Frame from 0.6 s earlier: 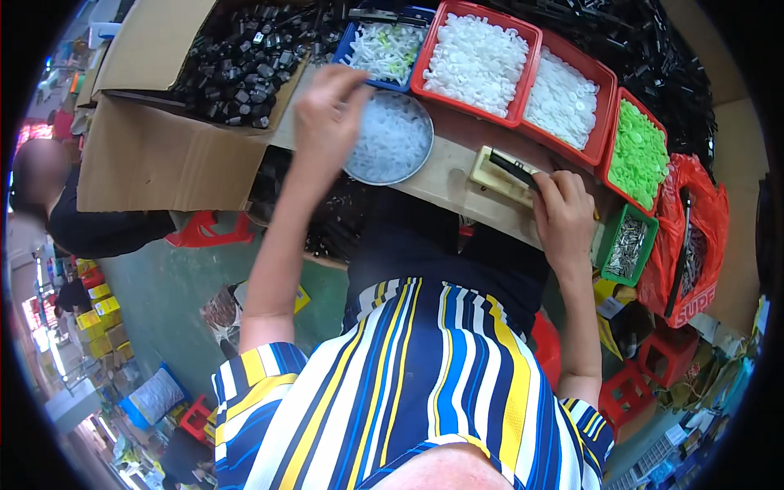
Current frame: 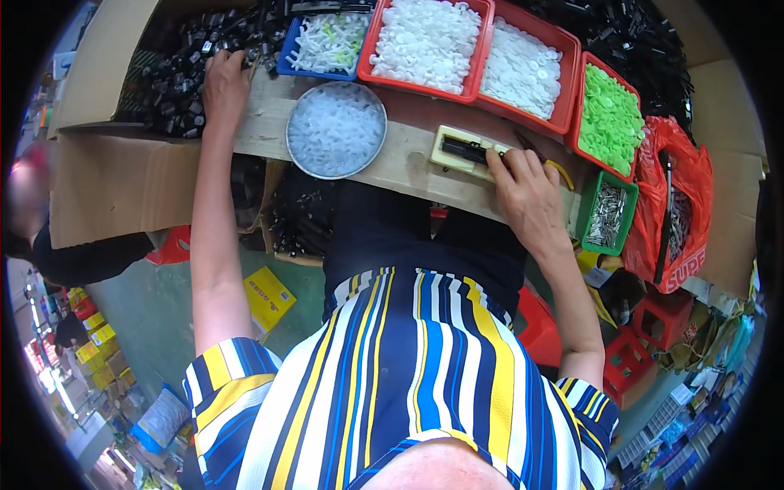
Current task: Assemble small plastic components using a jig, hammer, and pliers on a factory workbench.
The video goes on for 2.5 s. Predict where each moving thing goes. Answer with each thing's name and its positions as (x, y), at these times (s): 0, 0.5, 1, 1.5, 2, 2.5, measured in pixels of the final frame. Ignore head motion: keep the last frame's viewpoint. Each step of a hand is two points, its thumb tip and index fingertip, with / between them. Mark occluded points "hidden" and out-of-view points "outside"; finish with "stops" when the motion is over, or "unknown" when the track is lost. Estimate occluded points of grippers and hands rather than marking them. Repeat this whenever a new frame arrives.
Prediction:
small glossy dark plastic cap: hidden hidden (226, 71) (419, 150) (451, 144) (457, 144)
left hand: (241, 68)/(243, 51) (228, 65)/(221, 65) (221, 75)/(220, 63) (411, 124)/(413, 121) (440, 131)/(437, 130) (452, 141)/(445, 135)
right hand: (503, 181)/(496, 155) (498, 183)/(493, 153) (507, 177)/(497, 151) (426, 168)/(427, 131) (457, 155)/(462, 136) (460, 155)/(463, 136)

